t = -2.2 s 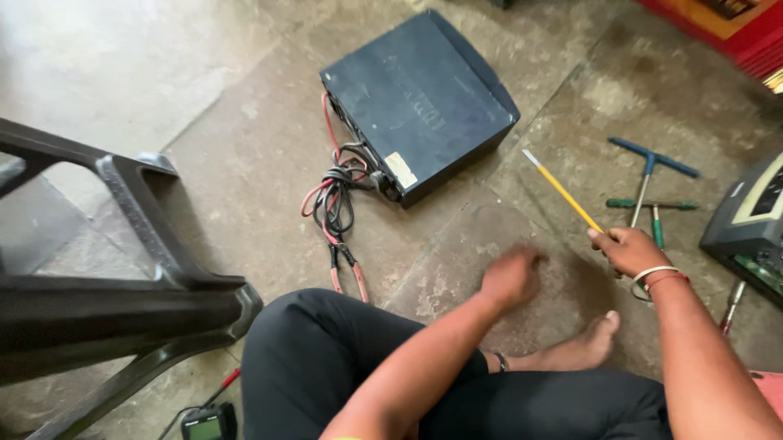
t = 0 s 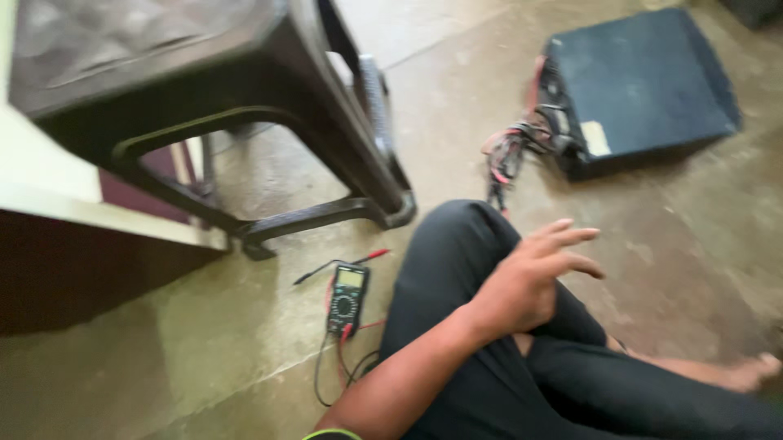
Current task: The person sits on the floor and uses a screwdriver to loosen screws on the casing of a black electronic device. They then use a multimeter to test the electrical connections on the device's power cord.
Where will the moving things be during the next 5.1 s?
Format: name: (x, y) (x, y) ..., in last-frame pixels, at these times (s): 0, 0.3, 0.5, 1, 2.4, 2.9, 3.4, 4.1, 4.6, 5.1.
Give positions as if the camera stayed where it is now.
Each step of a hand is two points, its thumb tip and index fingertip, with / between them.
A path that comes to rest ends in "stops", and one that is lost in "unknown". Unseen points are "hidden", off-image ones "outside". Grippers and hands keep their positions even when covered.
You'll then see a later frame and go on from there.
black digital multimeter: (346, 299) (346, 299) (370, 291) (388, 297) (398, 303) (449, 313) (463, 316) (463, 316) (471, 309) (472, 316)
red test probe with lead: (373, 255) (373, 255) (373, 255) (373, 255) outside outside (757, 226) (588, 189) (589, 163) (594, 177)
black test probe with lead: (311, 274) (311, 274) (311, 274) hidden outside outside (748, 310) (597, 192) (595, 171) (598, 183)
left hand: (542, 282)/(587, 272) (414, 284)/(373, 248) (394, 307)/(354, 273) (409, 339)/(392, 269) (450, 341)/(411, 266) (446, 333)/(422, 283) (576, 193)/(588, 222) (605, 193)/(601, 200) (600, 172)/(609, 174) (604, 180)/(609, 185)

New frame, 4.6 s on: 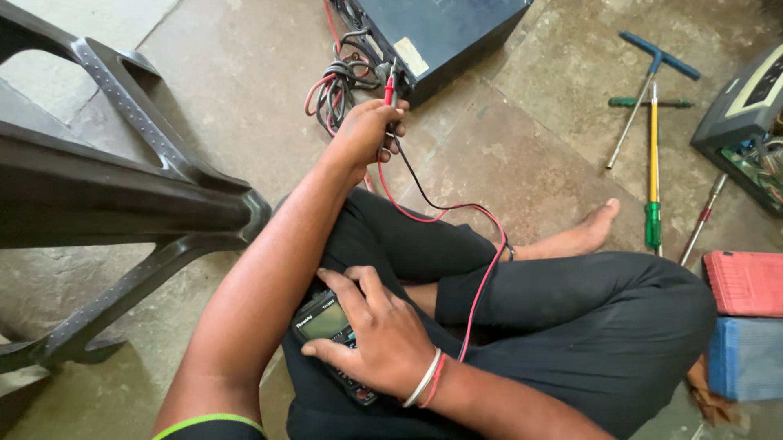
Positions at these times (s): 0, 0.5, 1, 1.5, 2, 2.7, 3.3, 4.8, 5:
black digital multimeter: (333, 340) (335, 347) (316, 352) stops
red test probe with lead: (389, 93) (395, 105) (439, 136) (440, 136) (422, 131) (404, 132) (394, 122) (417, 122) (423, 129)
black test probe with lead: (398, 98) (402, 109) (453, 131) (452, 144) (451, 137) (440, 145) (413, 133) (437, 148) (440, 143)
left hand: (396, 114)/(406, 112) (404, 121)/(411, 121) (431, 149)/(434, 162) (438, 143)/(431, 151) (423, 133)/(436, 118) (414, 128)/(417, 129) (405, 116)/(404, 126) (427, 119)/(429, 123) (429, 127)/(432, 128)
right hand: (306, 354)/(326, 266) (322, 362)/(320, 280) (458, 135)/(446, 133) (452, 136)/(446, 133) (448, 139)/(443, 122) (433, 143)/(430, 135) (381, 199)/(385, 163) (440, 162)/(434, 155) (443, 155)/(437, 148)

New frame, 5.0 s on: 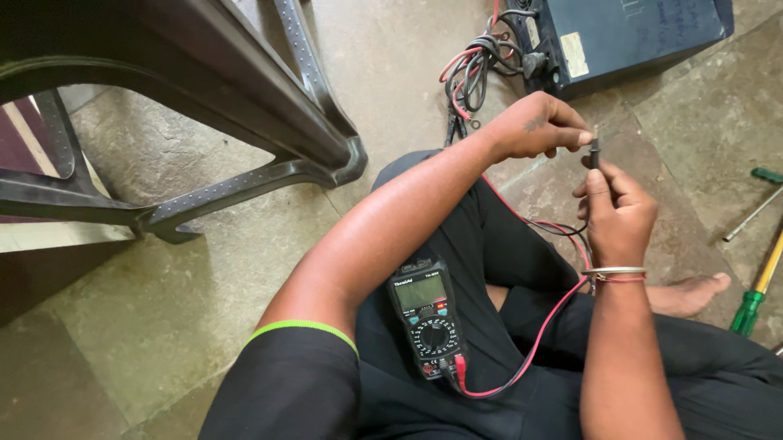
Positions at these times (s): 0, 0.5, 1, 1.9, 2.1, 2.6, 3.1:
red test probe with lead: (577, 138) (571, 135) (488, 47) (489, 72) (503, 96) (471, 92) (489, 100)
black test probe with lead: (595, 159) (581, 164) (616, 169) (629, 179) (630, 176) (592, 186) (540, 184)
black box-shaped inverter: (626, 31) (626, 31) (626, 31) (621, 47) (614, 42) (609, 48) (609, 48)
bundled black power cord with plug: (478, 61) (478, 61) (505, 60) (493, 67) (503, 84) (518, 112) (518, 112)
red cable with ring terminal: (458, 65) (458, 65) (493, 22) (488, 67) (498, 88) (506, 126) (502, 127)
left hand: (587, 139)/(584, 141) (588, 134)/(575, 143) (505, 51)/(484, 55) (501, 91)/(478, 90) (512, 109)/(495, 109) (486, 111)/(476, 114) (498, 116)/(490, 124)
right hand: (594, 172)/(587, 163) (577, 179)/(569, 170) (609, 176)/(600, 170) (615, 175)/(603, 177) (616, 172)/(604, 173) (584, 185)/(582, 180) (522, 183)/(526, 172)

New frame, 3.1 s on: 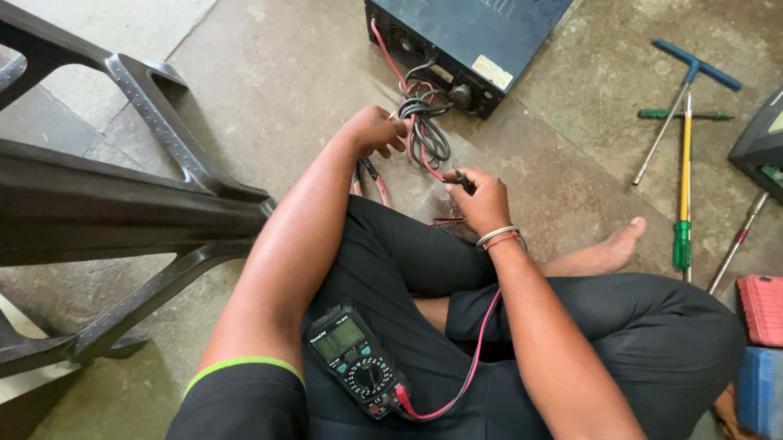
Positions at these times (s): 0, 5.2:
black test probe with lead: (464, 181) (499, 200)
red cable with ring terminal: (414, 137) (441, 160)
left hand: (405, 130)/(402, 137) (437, 98)/(432, 73)
right hand: (448, 186)/(448, 175) (483, 200)/(489, 201)

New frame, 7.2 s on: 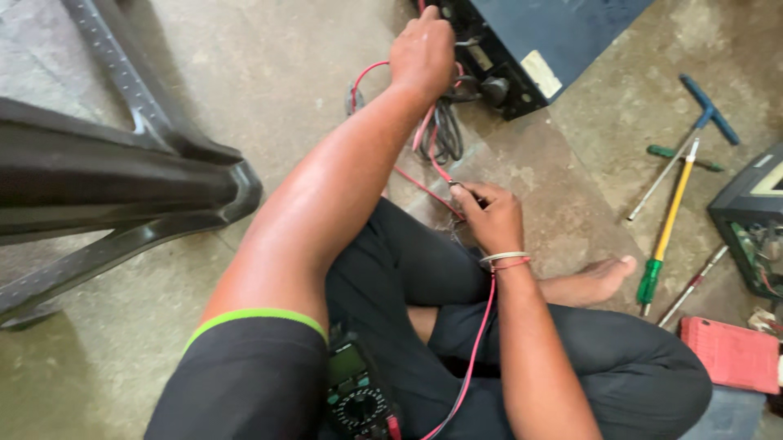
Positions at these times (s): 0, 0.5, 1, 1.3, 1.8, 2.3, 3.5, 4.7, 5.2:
red test probe with lead: (423, 12) (447, 40) (471, 69) (486, 86) (498, 94) hidden hidden (452, 51) (464, 77)
black test probe with lead: (475, 198) (470, 200) (467, 198) (466, 197) (475, 194) (538, 90) (551, 61) (554, 142) (495, 129)
black box-shaped inverter: (544, 39) (544, 39) (544, 39) (544, 39) (544, 39) (530, 23) outside (522, 63) (522, 63)
bundled black power cord with plug: (443, 120) (443, 120) (443, 120) (443, 124) (429, 92) (424, 92) (422, 75) (417, 121) (417, 121)
red cable with ring terminal: (425, 128) (422, 128) (427, 148) (434, 165) (442, 168) (393, 160) stops
left hand: (445, 58)/(442, 47) (441, 65)/(434, 46) (464, 76)/(457, 59) (508, 94)/(474, 73) (500, 94)/(486, 87) (502, 104)/(479, 97) (500, 93)/(479, 90) (460, 82)/(466, 56) (458, 81)/(467, 70)
right hand: (457, 190)/(461, 187) (452, 191)/(454, 195) (451, 187)/(451, 200) (445, 195)/(453, 195) (461, 190)/(466, 189) (530, 88)/(536, 56) (521, 79)/(528, 50) (547, 146)/(543, 121) (490, 140)/(490, 121)

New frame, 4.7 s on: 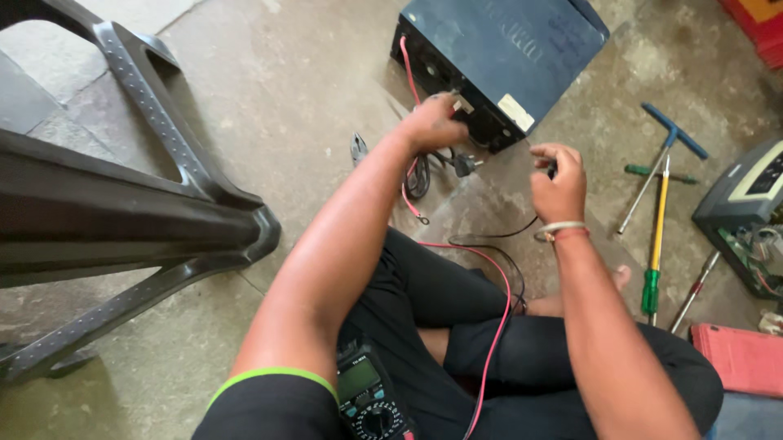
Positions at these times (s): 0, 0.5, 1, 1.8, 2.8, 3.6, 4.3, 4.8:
red test probe with lead: (450, 108) (463, 126) (470, 120) (472, 114) (464, 130) (469, 127) (470, 125) (466, 122)
black test probe with lead: (549, 169) (495, 165) (484, 144) (490, 137) (481, 146) (480, 146) (481, 141) (478, 139)
bundled black power cord with plug: (423, 165) (423, 165) (441, 165) (449, 153) (443, 165) (447, 163) stops
left hand: (460, 130)/(462, 110) (458, 130)/(464, 121) (468, 124)/(469, 114) (469, 119)/(462, 108) (457, 129)/(450, 110) (465, 131)/(455, 129) (465, 128)/(456, 114) (466, 130)/(457, 118)
right hand: (544, 173)/(537, 152) (493, 175)/(490, 160) (483, 151)/(476, 147) (487, 142)/(479, 146) (482, 154)/(472, 155) (481, 149)/(471, 150) (482, 144)/(468, 141) (477, 145)/(466, 145)

